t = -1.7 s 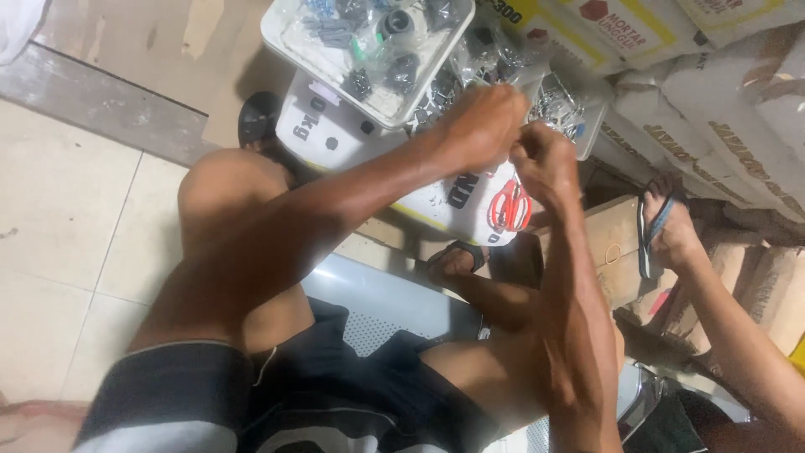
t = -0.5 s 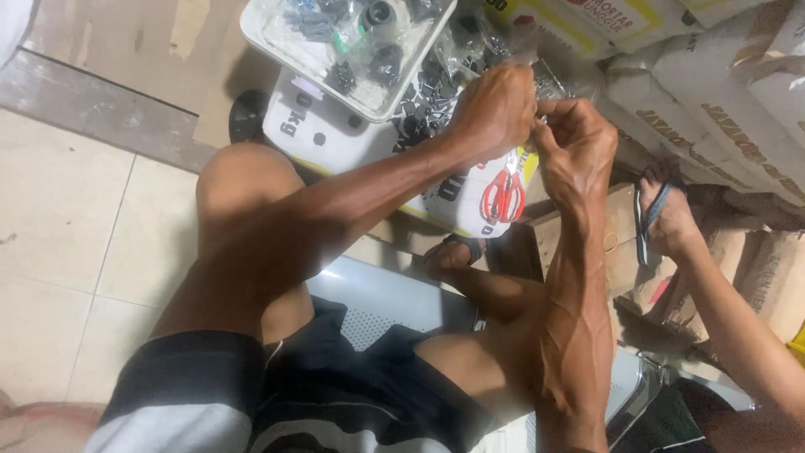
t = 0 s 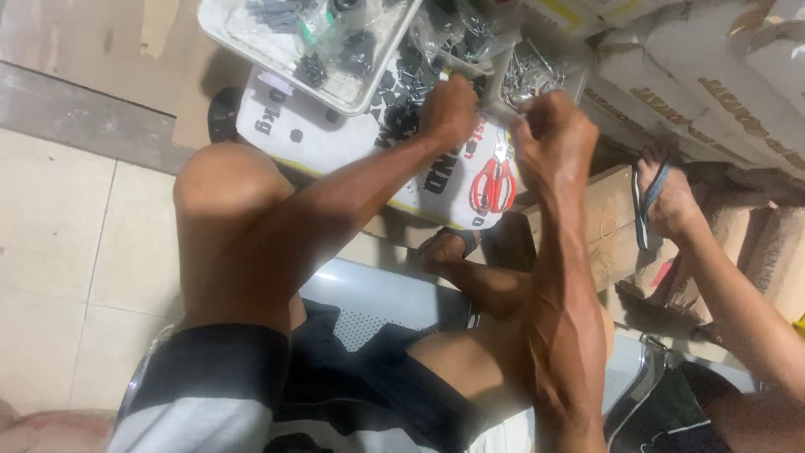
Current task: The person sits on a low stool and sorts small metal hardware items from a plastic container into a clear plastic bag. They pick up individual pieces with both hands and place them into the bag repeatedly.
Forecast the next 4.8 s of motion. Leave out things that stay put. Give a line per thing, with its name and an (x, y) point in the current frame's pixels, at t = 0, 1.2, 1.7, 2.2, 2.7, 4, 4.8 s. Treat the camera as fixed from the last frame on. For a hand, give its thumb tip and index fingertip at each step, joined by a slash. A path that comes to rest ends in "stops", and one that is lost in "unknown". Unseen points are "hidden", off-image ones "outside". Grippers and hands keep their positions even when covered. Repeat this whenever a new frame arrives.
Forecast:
left hand: (472, 108)/(474, 101) (494, 91)/(494, 103) (490, 90)/(493, 109) (476, 83)/(472, 110) (489, 90)/(489, 108) (472, 63)/(477, 86) (482, 73)/(485, 95)
right hand: (518, 115)/(524, 115) (472, 120)/(474, 133) (471, 127)/(472, 134) (494, 113)/(493, 122) (511, 96)/(510, 96) (469, 121)/(468, 110) (482, 119)/(476, 133)

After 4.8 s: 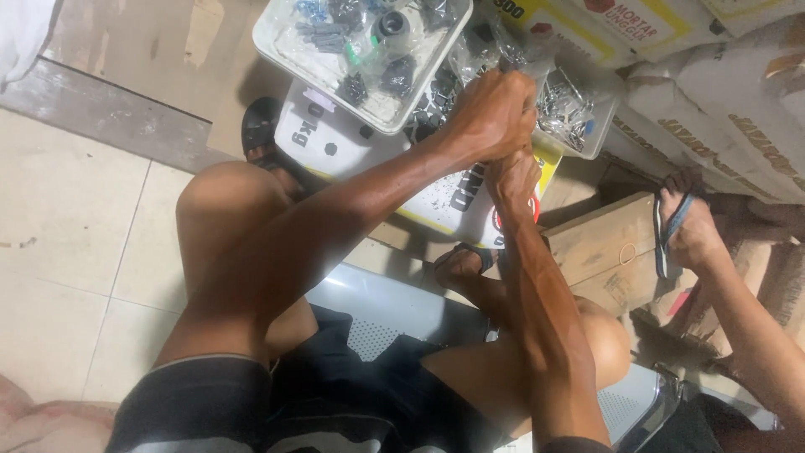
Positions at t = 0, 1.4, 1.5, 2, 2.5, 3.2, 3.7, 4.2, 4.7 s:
silver metal screw: hidden (561, 118) (558, 121) (544, 116) hidden hidden hidden hidden hidden
left hand: (519, 104)/(521, 124) (531, 98)/(536, 113) (533, 98)/(538, 107) (530, 100)/(531, 112) (481, 90)/(484, 105) (563, 61)/(550, 84) (563, 57)/(546, 77) (558, 58)/(538, 79) (559, 96)/(552, 103)
right hand: (510, 144)/(504, 157) (572, 121)/(573, 113) (566, 122)/(570, 119) (545, 128)/(545, 127) (508, 172)/(499, 170) (472, 160)/(475, 169) (472, 168)/(476, 177) (457, 134)/(462, 144) (560, 128)/(561, 133)

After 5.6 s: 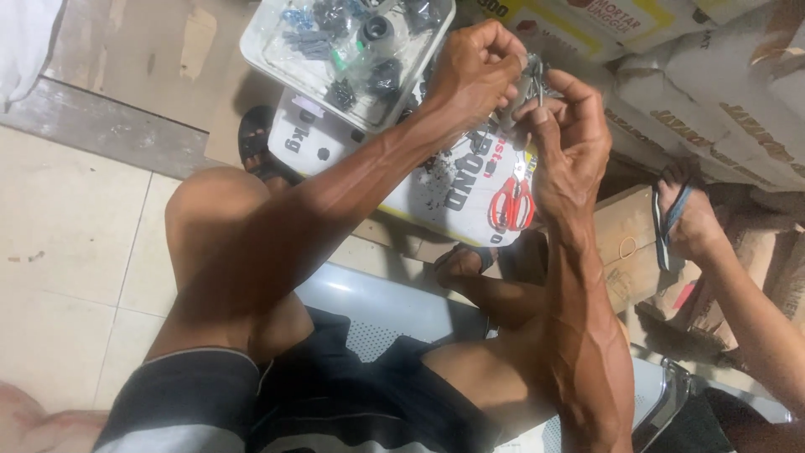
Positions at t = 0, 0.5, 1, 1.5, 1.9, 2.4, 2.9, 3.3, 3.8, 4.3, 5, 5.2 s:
small clear plastic bag: (521, 91) (513, 93) (524, 85) (529, 112) hidden hidden hidden hidden (524, 129) (516, 95) (522, 108) (524, 120)
left hand: (522, 55)/(525, 63) (517, 58)/(517, 67) (517, 60)/(520, 65) (525, 88)/(531, 99) (515, 110)/(521, 122) (507, 73)/(510, 96) (510, 81)/(513, 106) (511, 98)/(518, 115) (519, 114)/(512, 120) (518, 65)/(519, 69) (512, 83)/(522, 97) (518, 101)/(527, 114)
right hand: (541, 103)/(547, 79) (533, 103)/(531, 89) (542, 101)/(538, 88) (530, 106)/(543, 94) (526, 116)/(525, 118) (495, 159)/(501, 162) (476, 156)/(474, 176) (483, 154)/(482, 168) (529, 121)/(528, 120) (543, 109)/(545, 96) (540, 119)/(539, 112) (528, 113)/(538, 103)

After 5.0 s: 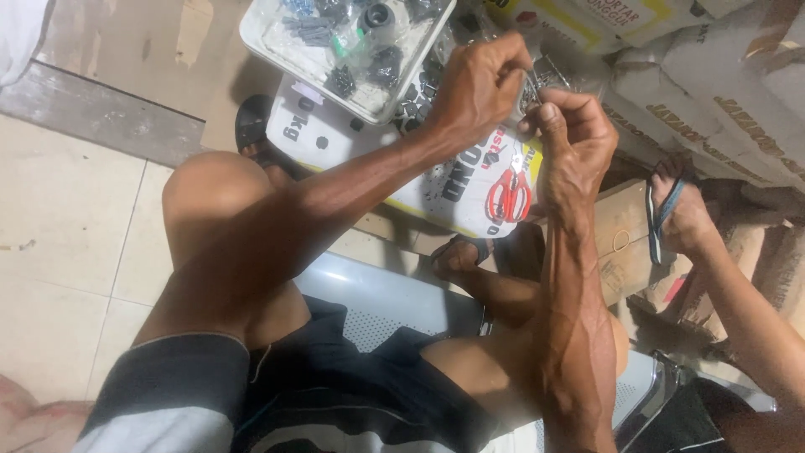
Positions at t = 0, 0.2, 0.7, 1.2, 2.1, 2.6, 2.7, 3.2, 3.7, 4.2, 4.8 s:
small clear plastic bag: (525, 96) (527, 108) hidden hidden hidden hidden hidden (507, 61) (518, 75) (522, 93) hidden
left hand: (516, 70)/(525, 84) (520, 89)/(529, 102) (508, 93)/(511, 102) (526, 70)/(520, 82) (501, 85)/(505, 98) (482, 66)/(498, 74) (484, 58)/(497, 63) (503, 37)/(503, 37) (517, 50)/(515, 47) (518, 68)/(525, 75) (525, 34)/(521, 47)
right hand: (543, 105)/(542, 99) (532, 100)/(541, 90) (518, 145)/(514, 149) (499, 136)/(505, 143) (483, 92)/(487, 106) (494, 88)/(491, 86) (466, 110)/(468, 103) (497, 122)/(486, 116) (540, 101)/(533, 83) (536, 78)/(543, 72) (510, 151)/(502, 158)

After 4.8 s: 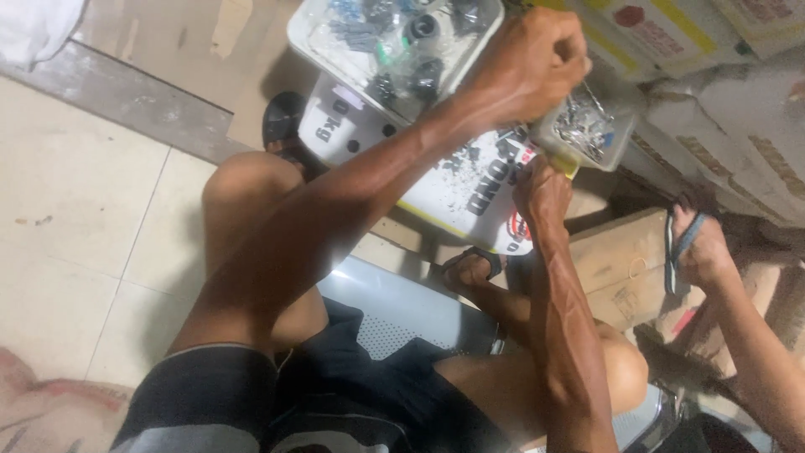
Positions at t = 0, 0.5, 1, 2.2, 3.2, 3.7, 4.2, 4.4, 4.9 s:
left hand: (580, 60)/(575, 72) (587, 64)/(574, 77) (584, 72)/(567, 84) (541, 62)/(546, 64) (572, 95)/(572, 112) (541, 122)/(549, 110) (562, 87)/(564, 88) (562, 83)/(554, 85) (551, 93)/(548, 94)
right hand: (538, 170)/(530, 176) (473, 145)/(468, 150) (489, 120)/(482, 130) (494, 146)/(491, 151) (576, 128)/(585, 116) (551, 165)/(542, 162) (513, 141)/(506, 159) (501, 136)/(496, 152) (497, 142)/(496, 152)

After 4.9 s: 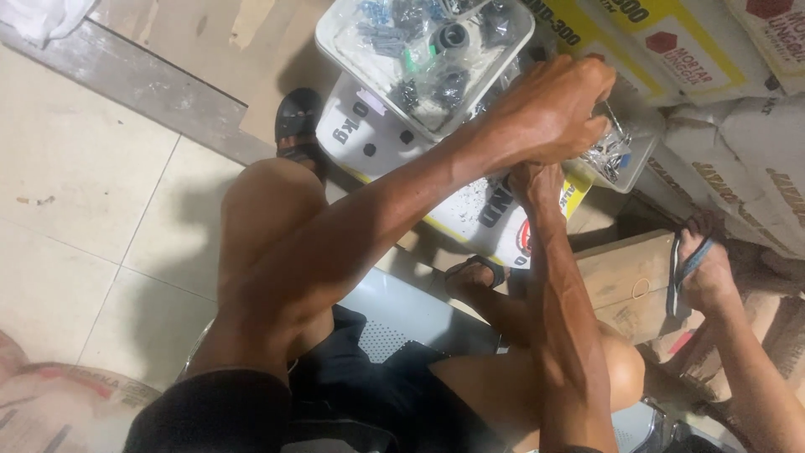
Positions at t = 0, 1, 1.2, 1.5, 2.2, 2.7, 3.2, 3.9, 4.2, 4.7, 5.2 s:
small clear plastic bag: hidden (614, 153) (611, 144) (611, 140) (617, 159) hidden hidden hidden hidden (576, 102) (595, 125)
left hand: (587, 117)/(586, 119) (616, 144)/(617, 145) (618, 130)/(616, 137) (619, 115)/(622, 124) (613, 121)/(619, 134) (597, 115)/(600, 125) (596, 88)/(598, 102) (564, 135)/(549, 140) (558, 102)/(568, 117) (538, 96)/(565, 100) (577, 101)/(585, 109)
right hand: (518, 157)/(516, 167) (622, 151)/(629, 144) (632, 153)/(640, 145) (623, 158)/(622, 153) (638, 157)/(647, 141) (567, 188)/(555, 188) (498, 140)/(498, 155) (524, 126)/(520, 128) (576, 116)/(572, 122) (494, 150)/(493, 164) (627, 159)/(628, 150)

